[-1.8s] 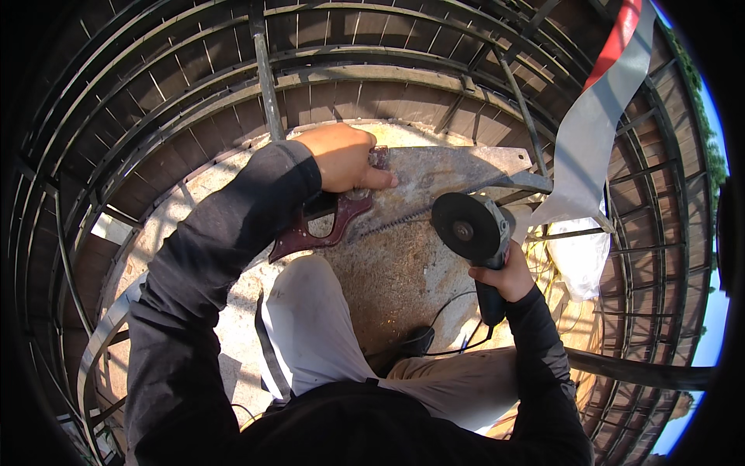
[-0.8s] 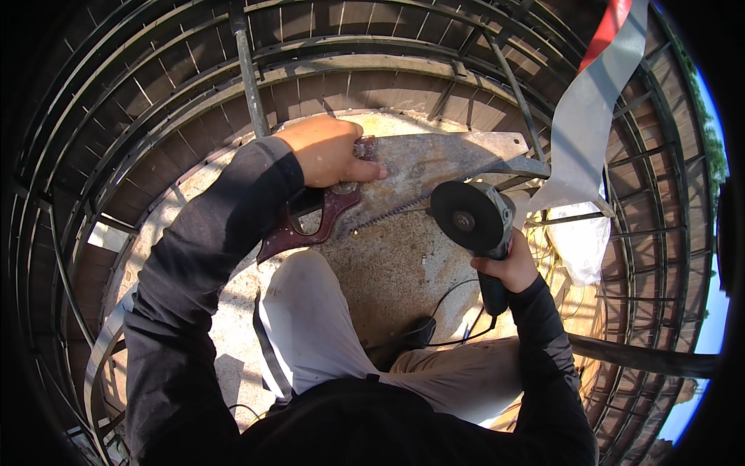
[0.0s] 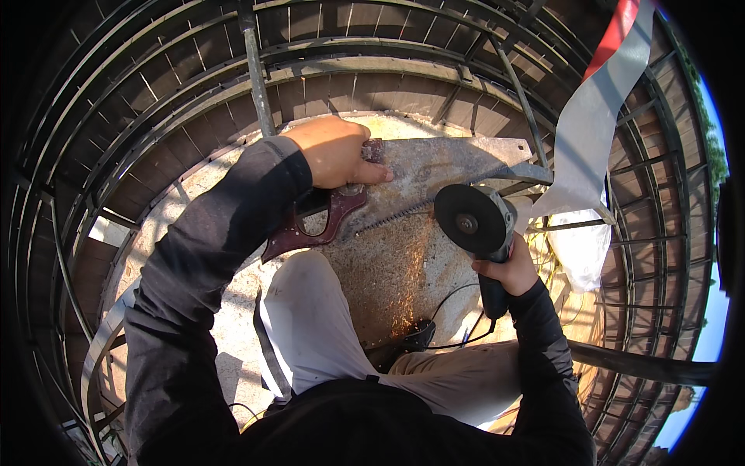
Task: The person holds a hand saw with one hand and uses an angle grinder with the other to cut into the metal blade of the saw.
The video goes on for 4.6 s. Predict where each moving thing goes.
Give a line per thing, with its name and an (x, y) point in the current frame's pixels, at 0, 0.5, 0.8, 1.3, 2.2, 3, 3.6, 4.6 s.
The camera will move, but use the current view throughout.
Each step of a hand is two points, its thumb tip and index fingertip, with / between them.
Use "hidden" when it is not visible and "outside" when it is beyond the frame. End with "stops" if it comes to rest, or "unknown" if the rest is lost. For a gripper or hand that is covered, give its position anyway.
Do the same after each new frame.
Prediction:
corded angle grinder with black disc: (488, 241) (486, 241) (491, 242) (489, 243) (489, 239) (515, 247) (545, 278) (495, 250)
right hand: (474, 268)/(479, 239) (473, 266)/(480, 241) (478, 268)/(484, 242) (476, 268)/(482, 238) (476, 265)/(481, 241) (501, 271)/(509, 249) (524, 300)/(538, 275) (482, 277)/(493, 251)

